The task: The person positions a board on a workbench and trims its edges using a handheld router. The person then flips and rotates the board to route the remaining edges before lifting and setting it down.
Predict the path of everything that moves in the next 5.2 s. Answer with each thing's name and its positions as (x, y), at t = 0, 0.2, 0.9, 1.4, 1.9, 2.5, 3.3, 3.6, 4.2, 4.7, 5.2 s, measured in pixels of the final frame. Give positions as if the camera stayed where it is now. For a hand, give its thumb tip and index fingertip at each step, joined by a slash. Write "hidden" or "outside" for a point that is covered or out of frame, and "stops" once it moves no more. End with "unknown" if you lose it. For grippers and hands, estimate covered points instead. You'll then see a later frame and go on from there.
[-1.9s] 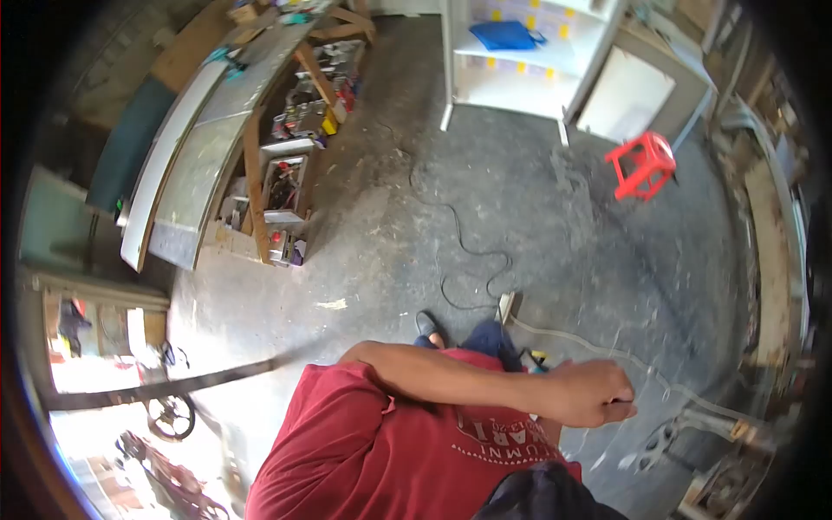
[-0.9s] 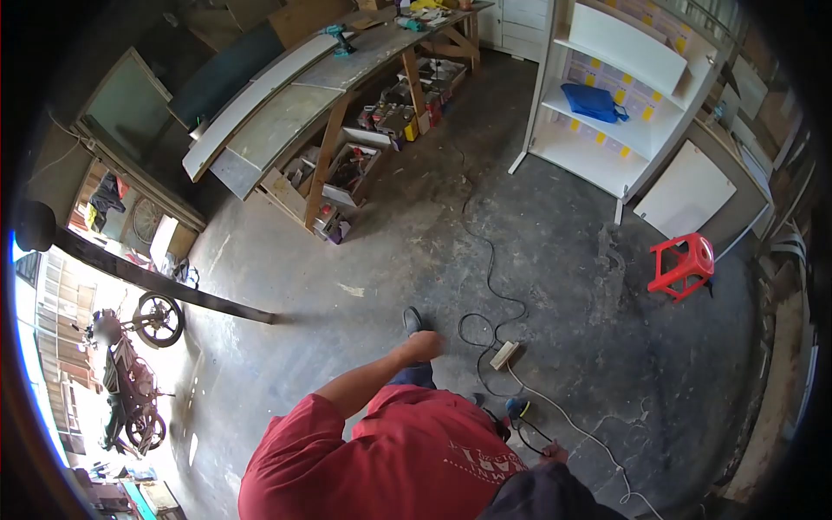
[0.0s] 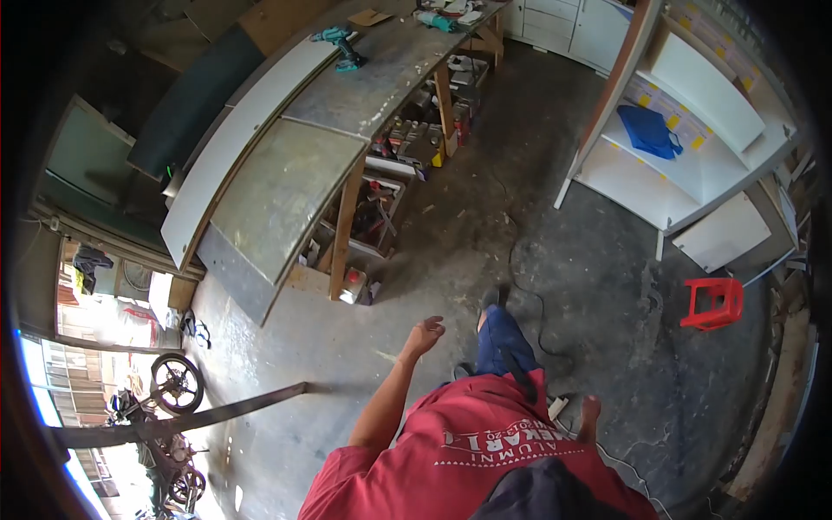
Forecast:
teal handheld router: (435, 21) (435, 21) (435, 21) (435, 21) (435, 21) (432, 21) (444, 4) (450, 8) stops
teal and black cordless drill: (341, 47) (341, 47) (341, 47) (341, 47) (341, 47) (341, 47) (341, 47) (341, 47) (366, 33) outside outside
left hand: (441, 328)/(440, 318) (432, 286)/(428, 274) (386, 135)/(361, 120) (392, 117)/(371, 103) (431, 71)/(414, 57) (445, 58)/(439, 46) (431, 70)/(409, 62) (429, 70)/(410, 65) (479, 134)/(477, 145) (437, 90)/(437, 105) (454, 108)/(461, 115)
right hand: (583, 395)/(584, 397) (568, 339)/(566, 342) (388, 115)/(382, 100) (412, 82)/(407, 71) (447, 35)/(444, 30) (434, 21)/(439, 14) (438, 2)/outside (378, 39)/(372, 37) (371, 35)/(372, 35) outside/(399, 2) (395, 0)/outside

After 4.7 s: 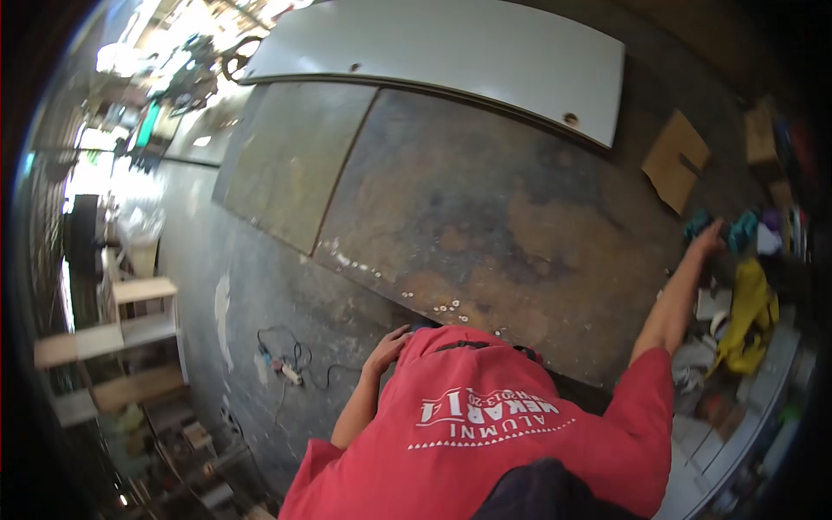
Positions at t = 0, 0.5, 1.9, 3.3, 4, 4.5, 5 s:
long white and grey laminated board: (435, 49) (435, 49) (435, 49) (398, 92) (404, 105) (424, 109) (423, 109)
left hand: (411, 334)/(409, 326) (410, 345)/(416, 348) (268, 220)/(255, 215) (352, 127)/(361, 128) (379, 180)/(379, 181) (403, 220)/(400, 171) (404, 215)/(398, 173)
right hand: (722, 214)/(719, 224) (710, 226)/(721, 240) (614, 137)/(624, 142) (521, 232)/(517, 245) (556, 210)/(577, 210) (474, 64)/(496, 53) (472, 54)/(496, 54)

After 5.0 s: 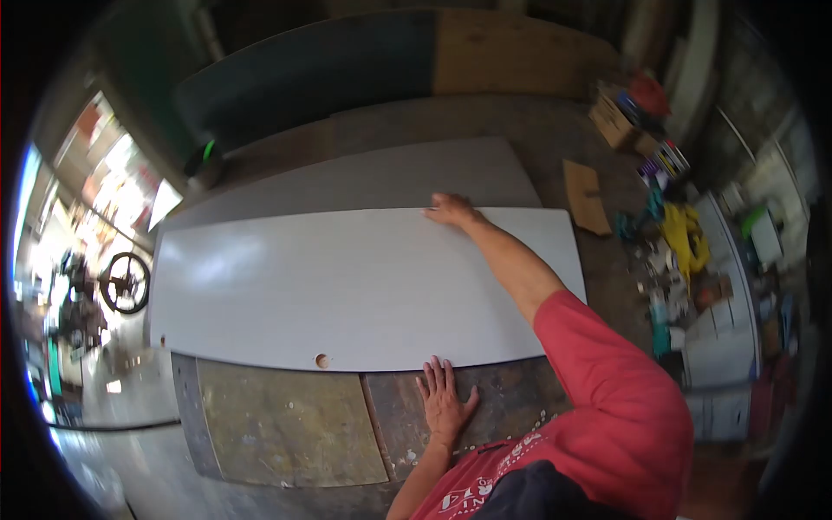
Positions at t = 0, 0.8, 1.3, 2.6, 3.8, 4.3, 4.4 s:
long white and grey laminated board: (367, 286) (339, 285) (331, 366) (390, 432) (348, 406) (385, 403) (392, 401)
left hand: (475, 389)/(444, 361) (455, 394)/(432, 374) (385, 468)/(346, 454) (282, 511)/(282, 503) (283, 491)/(287, 486) (282, 496)/(290, 492) (285, 496)/(293, 492)
right hand: (422, 214)/(436, 204) (435, 216)/(470, 197) (532, 449)/(550, 426) (568, 481)/(549, 475) (556, 432)/(547, 430) (553, 445)/(546, 443) (553, 449)/(546, 448)

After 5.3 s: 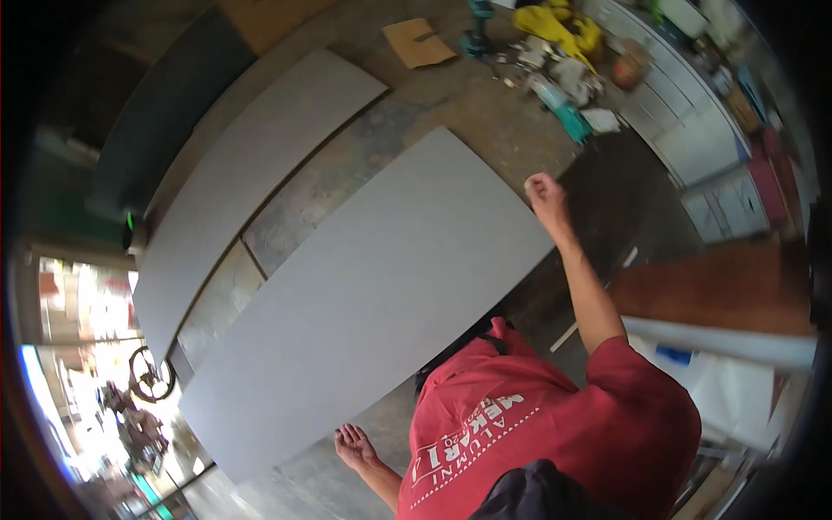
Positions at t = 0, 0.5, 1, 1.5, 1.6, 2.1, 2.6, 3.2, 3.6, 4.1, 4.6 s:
long white and grey laminated board: (364, 299) (364, 299) (364, 299) (364, 299) (364, 299) (364, 299) (364, 299) (364, 299) (364, 299) (203, 445) (191, 425)
teal handheld router: (563, 110) (563, 110) (556, 96) (497, 264) (445, 352) outside outside outside (233, 513) outside outside
left hand: (335, 433)/(335, 427) (462, 419)/(457, 418) (495, 433)/(492, 433) (440, 446)/(432, 444) (416, 463)/(408, 458) outside outside outside (205, 459)/(204, 452) (209, 444)/(211, 444) (195, 422)/(198, 424)
right hand: (531, 181)/(533, 181) (533, 117)/(541, 101) (559, 115)/(571, 98) (502, 276)/(500, 265) (455, 357)/(451, 346) outside outside/(251, 519) outside outside/(229, 509) outside outside

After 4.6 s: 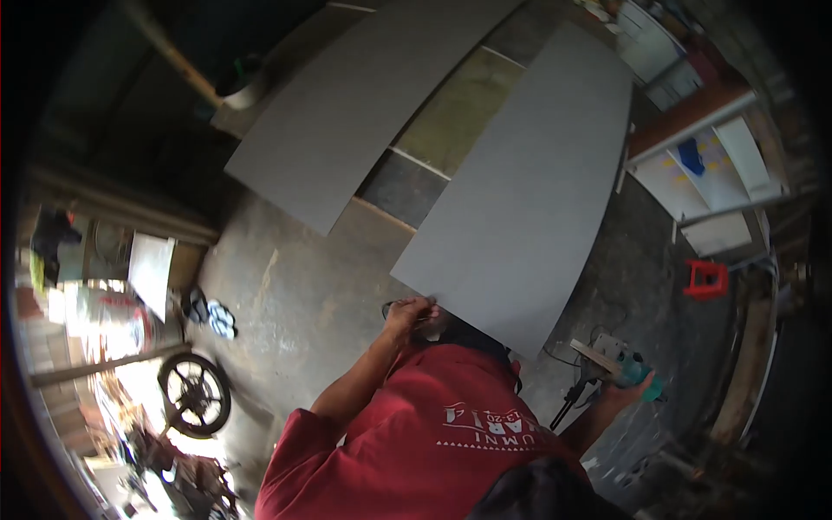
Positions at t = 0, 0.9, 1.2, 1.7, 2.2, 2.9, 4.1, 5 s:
long white and grey laminated board: (533, 195) (533, 177) (536, 179) (556, 172) (553, 206) (552, 302) stops
teal handheld router: (627, 370) (601, 399) (634, 366) (637, 332) (652, 326) (626, 408) (613, 342) (598, 338)
left hand: (429, 301)/(432, 303) (407, 284)/(408, 283) (449, 309)/(446, 310) (515, 348)/(512, 353) (535, 344)/(530, 350) (657, 390)/(658, 385) (551, 258)/(537, 229) (548, 257)/(536, 230)
right hand: (654, 370)/(643, 361) (622, 405)/(613, 391) (654, 365)/(643, 356) (658, 326)/(644, 320) (667, 315)/(656, 310) (605, 418)/(610, 391) (604, 342)/(608, 321) (606, 342)/(611, 314)

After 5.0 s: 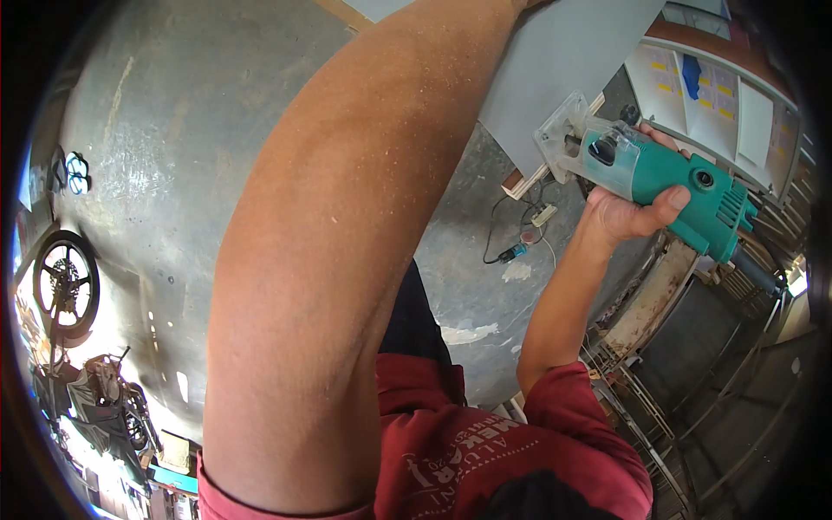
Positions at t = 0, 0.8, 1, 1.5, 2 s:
teal handheld router: (650, 175) (666, 148) (679, 147) (608, 280) (604, 269)
right hand: (688, 194)/(677, 140) (699, 162)/(690, 121) (705, 154)/(695, 118) (617, 280)/(622, 262) (595, 269)/(605, 247)

